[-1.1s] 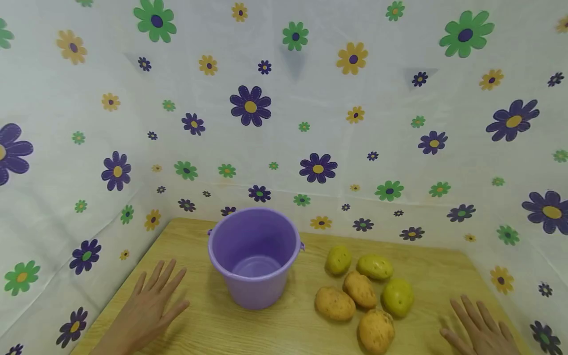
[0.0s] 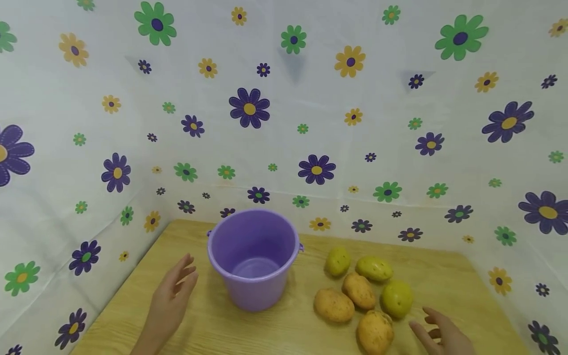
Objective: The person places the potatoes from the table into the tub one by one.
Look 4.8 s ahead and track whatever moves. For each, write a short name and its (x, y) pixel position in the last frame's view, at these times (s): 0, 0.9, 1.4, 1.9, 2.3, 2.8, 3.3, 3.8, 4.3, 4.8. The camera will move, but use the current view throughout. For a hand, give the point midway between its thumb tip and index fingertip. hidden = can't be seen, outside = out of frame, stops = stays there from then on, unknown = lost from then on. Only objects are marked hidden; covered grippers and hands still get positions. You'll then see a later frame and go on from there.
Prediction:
large brown potato: (375, 332) (375, 332) (375, 331) (374, 330) (374, 328) (376, 328) (383, 327) (387, 310) (384, 285) (377, 274)
left hand: (198, 260) (223, 245) stops
right hand: (415, 311) (387, 319) (378, 325) unknown

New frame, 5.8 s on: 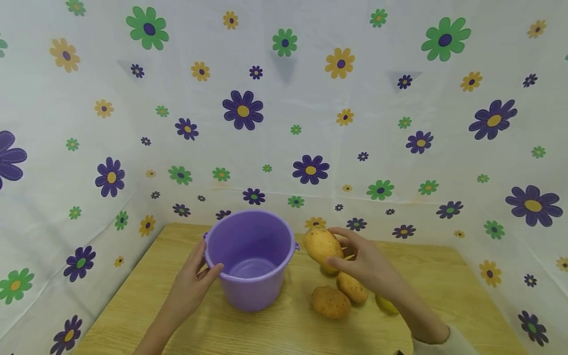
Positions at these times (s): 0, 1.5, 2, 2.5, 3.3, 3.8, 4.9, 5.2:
large brown potato: (323, 248) (243, 240) (235, 245) (248, 270) stops
right hand: (326, 242) (249, 236) (244, 238) (244, 244) (296, 229) (332, 229) (403, 253) (405, 259)

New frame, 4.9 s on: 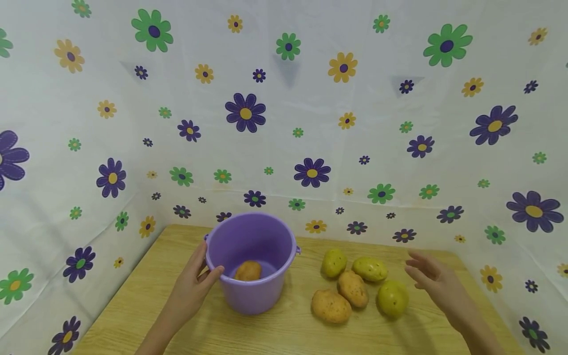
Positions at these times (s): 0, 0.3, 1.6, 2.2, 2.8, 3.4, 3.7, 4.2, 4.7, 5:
round yellow-green potato: (392, 299) (392, 299) (391, 296) (392, 295) (392, 294) (395, 292) (401, 283) (411, 265) (416, 246) (416, 244)
right hand: (404, 256) (406, 263) (396, 293) (392, 291) (394, 292) (399, 290) (404, 282) (413, 263) (420, 246) (419, 243)

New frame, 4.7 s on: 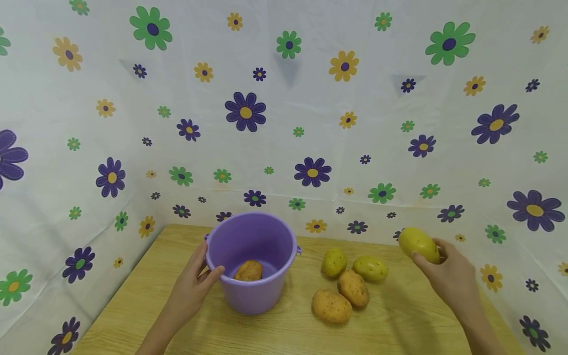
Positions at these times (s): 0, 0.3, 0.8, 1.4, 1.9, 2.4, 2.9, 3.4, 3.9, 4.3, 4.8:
round yellow-green potato: (418, 246) (418, 244) (406, 242) (371, 235) (337, 231) (303, 228) (271, 232) (248, 239) (245, 279) stops
right hand: (421, 245) (420, 243) (408, 241) (372, 233) (341, 229) (306, 227) (276, 230) (253, 237) (248, 242) (253, 243) (265, 238)

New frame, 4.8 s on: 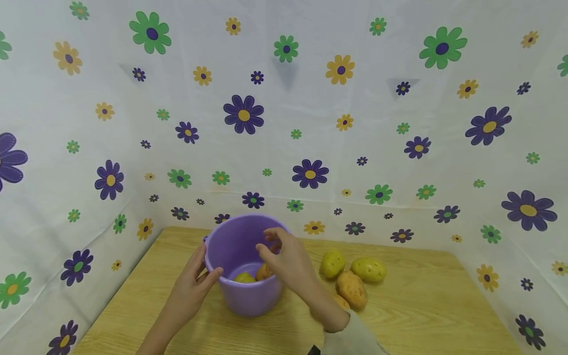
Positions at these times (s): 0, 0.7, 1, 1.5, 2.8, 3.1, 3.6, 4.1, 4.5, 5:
right hand: (263, 239) (294, 233) (307, 231) (332, 229) (367, 244) (364, 254) (360, 269) (358, 280) (355, 284) (356, 286)

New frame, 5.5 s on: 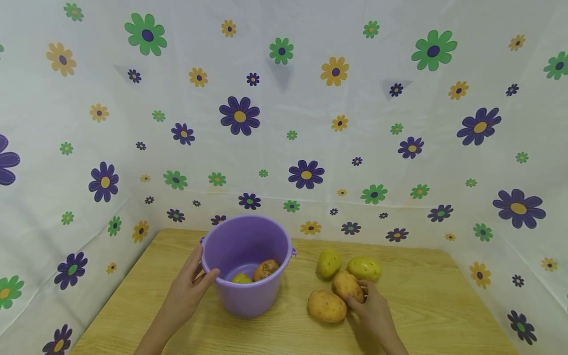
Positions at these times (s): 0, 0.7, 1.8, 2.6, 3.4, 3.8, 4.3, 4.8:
oval brown potato: (348, 288) (351, 287) (363, 262) (369, 245) (342, 239) (320, 233) (284, 235) (255, 244)
right hand: (352, 286) (354, 284) (365, 258) (371, 244) (345, 236) (323, 233) (288, 234) (260, 242)

